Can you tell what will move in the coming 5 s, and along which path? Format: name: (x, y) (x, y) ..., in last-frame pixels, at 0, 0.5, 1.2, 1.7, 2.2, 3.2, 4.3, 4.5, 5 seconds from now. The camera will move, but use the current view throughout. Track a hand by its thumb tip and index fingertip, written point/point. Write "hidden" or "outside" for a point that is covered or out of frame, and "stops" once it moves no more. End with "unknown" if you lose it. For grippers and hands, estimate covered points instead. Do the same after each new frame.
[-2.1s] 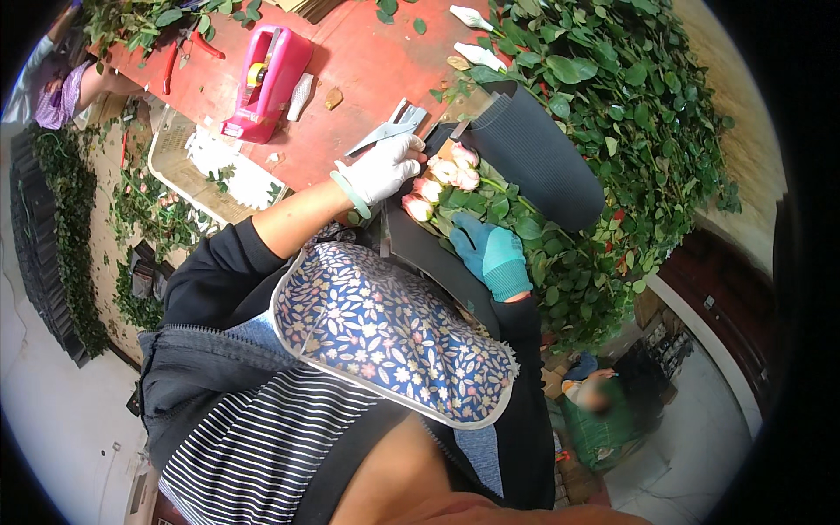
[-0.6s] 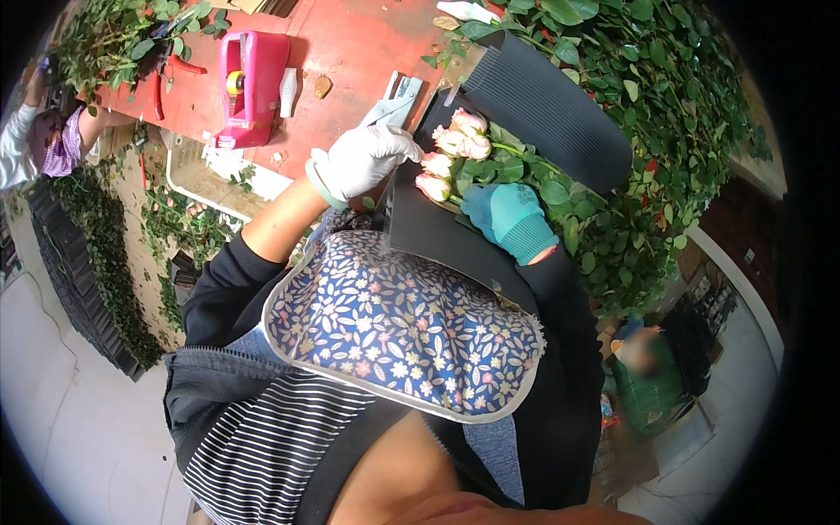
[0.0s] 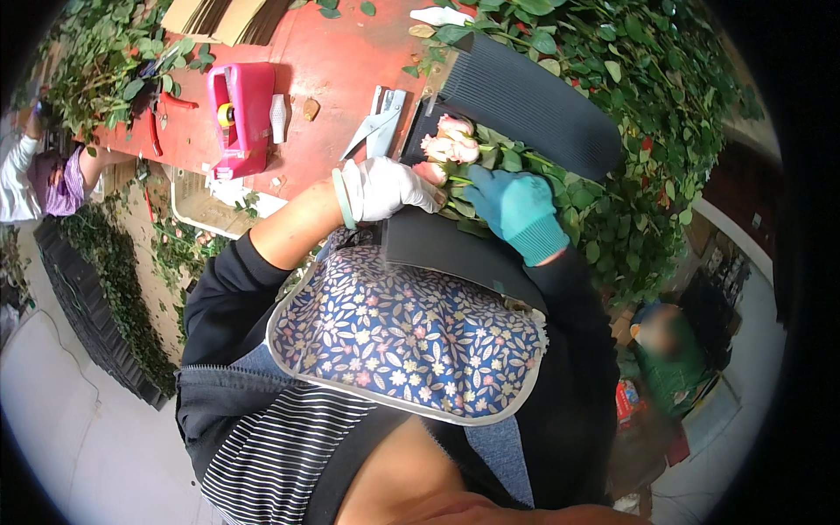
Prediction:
bunch of pink and white roses: (475, 160) (476, 166) (474, 167) (476, 177) (481, 187) (466, 180) (440, 174) (442, 184) (456, 190)
left hand: (412, 199)/(436, 208) (408, 207)/(432, 209) (416, 195)/(435, 190) (428, 189)/(442, 177) (430, 187)/(446, 179) (427, 171)/(455, 154) (410, 160)/(437, 143) (406, 157)/(437, 143) (428, 165)/(450, 155)
right hand: (466, 193)/(479, 188) (472, 196)/(478, 198) (479, 180)/(492, 164) (486, 184)/(490, 164) (490, 172)/(491, 161) (482, 202)/(483, 196) (463, 132)/(471, 119) (454, 143)/(452, 110) (472, 146)/(462, 120)

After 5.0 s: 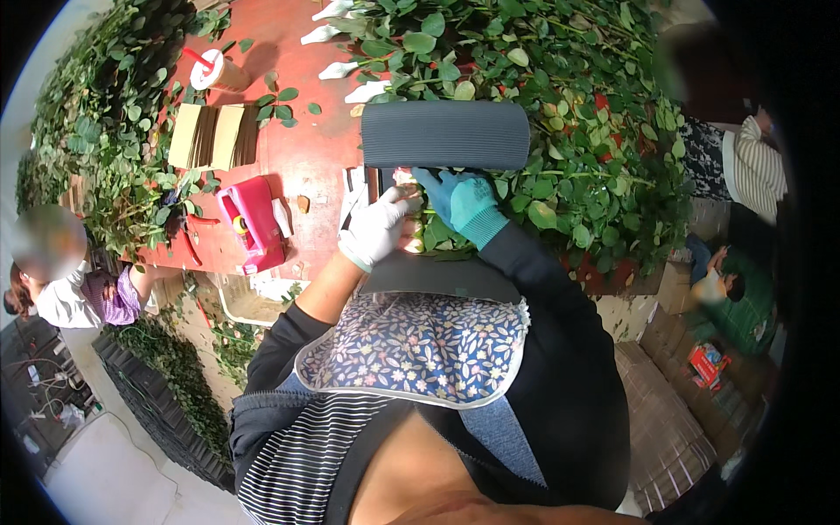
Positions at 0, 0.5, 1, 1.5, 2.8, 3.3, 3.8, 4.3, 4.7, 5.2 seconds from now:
bunch of pink and white roses: (436, 228) (469, 214) hidden hidden hidden hidden hidden hidden hidden hidden
black corrugated wrapping sheet: (444, 135) (445, 136) (431, 260) (432, 229) (438, 249) (469, 252) (459, 268) (450, 264) (456, 260) (444, 263)
brown cardboard piece: hidden hidden hidden (227, 136) (172, 151) (441, 203) (427, 207) (428, 209) (429, 208) (421, 208)
left hand: (403, 217)/(419, 202) (406, 212)/(417, 179) (387, 196)/(385, 166) (274, 140)/(237, 129) (213, 137)/(209, 119) (429, 205)/(422, 211) (422, 244)/(401, 238) (421, 233)/(413, 194) (420, 237)/(411, 197) (413, 237)/(406, 195)
right hand: (437, 186)/(420, 168) (530, 124)/(541, 87) (435, 205)/(417, 175) (444, 224)/(430, 184) (442, 225)/(429, 186) (473, 231)/(463, 204) (441, 240)/(422, 191) (468, 213)/(465, 188) (502, 193)/(498, 179) (471, 229)/(470, 198)

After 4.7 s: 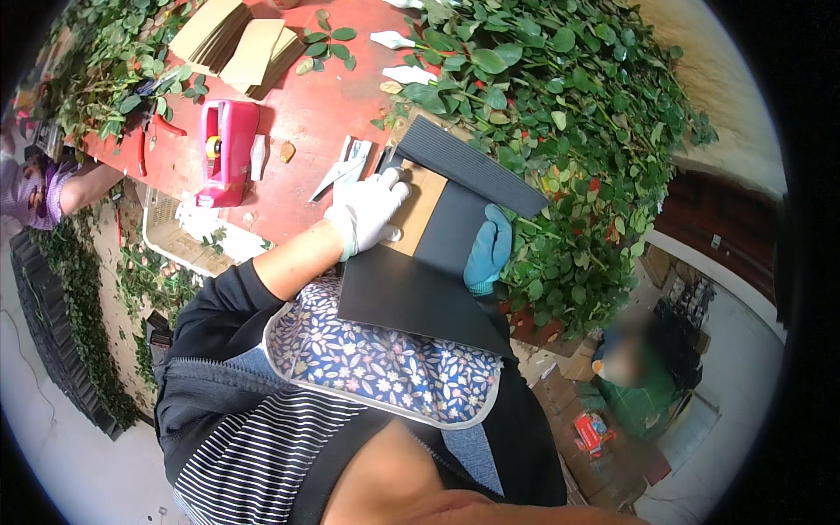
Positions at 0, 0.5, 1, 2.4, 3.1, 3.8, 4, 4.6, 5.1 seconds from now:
brown cardboard piece: (413, 209) (410, 207) (403, 206) (399, 205) (408, 194) (412, 194) (412, 188) stops
long-stemmed rose: hidden hidden hidden (488, 95) (462, 264) (454, 267) stops
long-stemmed rose: hidden hidden hidden hidden hidden (467, 61) (486, 78) (671, 87) (473, 243)
white mesh bud sleeve: hidden hidden hidden (400, 64) (381, 237) (391, 244) stops
white mesh bud sleeve: hidden hidden hidden (389, 40) (389, 40) (388, 42) (389, 54) outside (404, 218)
left hand: (394, 234)/(402, 192) (388, 231)/(400, 188) (367, 224)/(374, 203) (379, 226)/(386, 191) (383, 230)/(398, 190) (383, 240)/(397, 194) (387, 241)/(390, 198) (382, 233)/(367, 203) (385, 237)/(368, 210)
right hand: (487, 223)/(487, 209) (454, 246)/(463, 217) (410, 237)/(409, 188) (514, 110)/(511, 103) (490, 289)/(490, 274) (476, 82)/(480, 64) (504, 102)/(508, 83) (683, 146)/(678, 142) (502, 266)/(495, 251)

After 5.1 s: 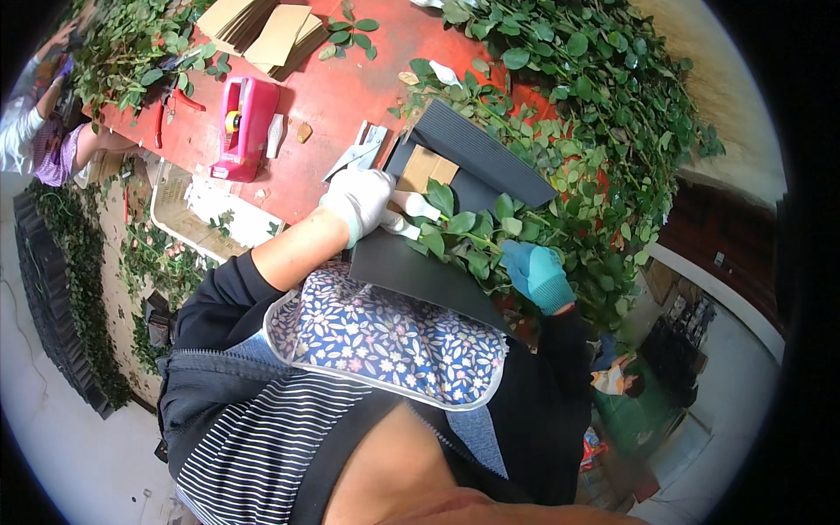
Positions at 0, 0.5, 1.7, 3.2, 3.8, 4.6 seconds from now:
long-stemmed rose: hidden hidden hidden (549, 65) (508, 208) (497, 202)
white mesh bud sleeve: hidden hidden hidden (450, 7) (433, 165) (415, 172)
left hand: (396, 223)/(381, 197) (393, 227)/(406, 201) (403, 205)/(407, 194) (417, 204)/(424, 194) (407, 209)/(420, 192) (404, 211)/(423, 189)
right hand: (510, 262)/(503, 247) (565, 166)/(566, 155) (526, 261)/(526, 253) (566, 94)/(564, 81) (539, 244)/(529, 236) (586, 157)/(582, 137)

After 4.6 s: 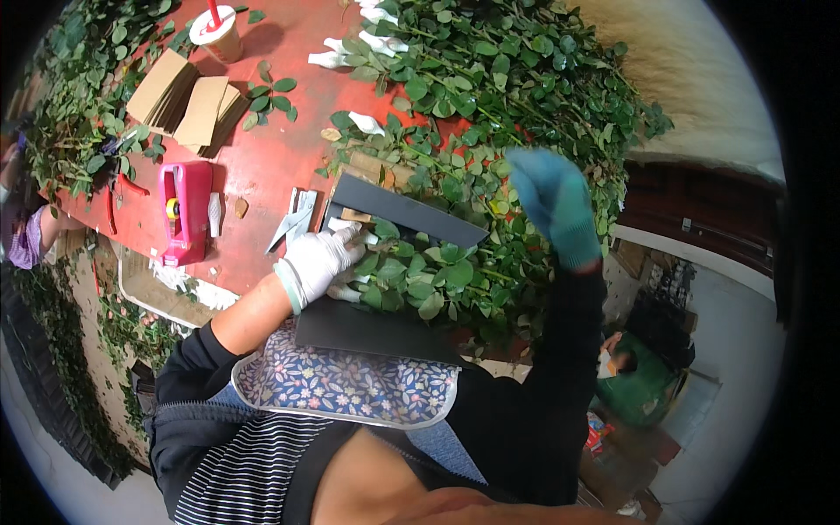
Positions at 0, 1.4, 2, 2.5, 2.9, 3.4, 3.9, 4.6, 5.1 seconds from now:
long-stemmed rose: (417, 289) (417, 289) (417, 289) (417, 289) (417, 289) (417, 289) (417, 289) (391, 284) (389, 280)
long-stemmed rose: hidden (421, 306) (429, 259) (416, 260) (411, 255) (411, 249) (417, 250) stops
white mesh bud sleeve: hidden (332, 309) (358, 225) (362, 234) (351, 238) (331, 215) hidden hidden hidden
left hand: (345, 269)/(360, 245) (351, 271)/(361, 242) (347, 266)/(361, 244) (347, 261)/(344, 216) (324, 239)/(328, 235) (345, 220)/(346, 213) (270, 203)/(269, 204) (318, 265)/(305, 257) (325, 262)/(317, 266)
right hand: (515, 182)/(508, 163) (450, 299)/(440, 281) (393, 258)/(394, 225) (384, 252)/(390, 242) (388, 251)/(389, 240) (387, 251)/(390, 235) (388, 252)/(394, 232) (387, 287)/(382, 265) (391, 282)/(387, 269)

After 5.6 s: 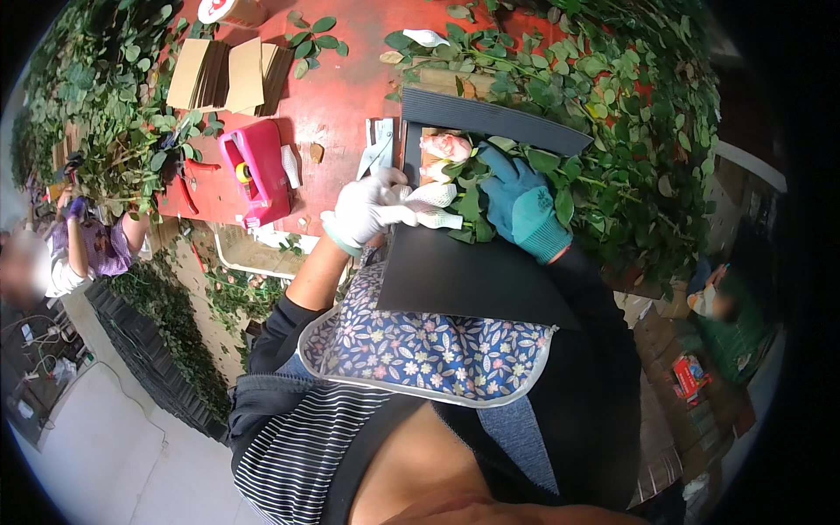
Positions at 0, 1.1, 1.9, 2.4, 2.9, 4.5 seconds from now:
white mesh bud sleeve: (438, 219) (431, 219) (317, 250) hidden hidden hidden
left hand: (408, 206)/(401, 189) (414, 216)/(418, 196) (314, 251)/(306, 258) (401, 199)/(413, 194) (411, 169)/(414, 163) (406, 227)/(436, 225)
right hand: (495, 204)/(492, 192) (474, 225)/(484, 217) (480, 222)/(489, 221) (486, 218)/(492, 218) (482, 220)/(484, 204) (470, 223)/(479, 223)

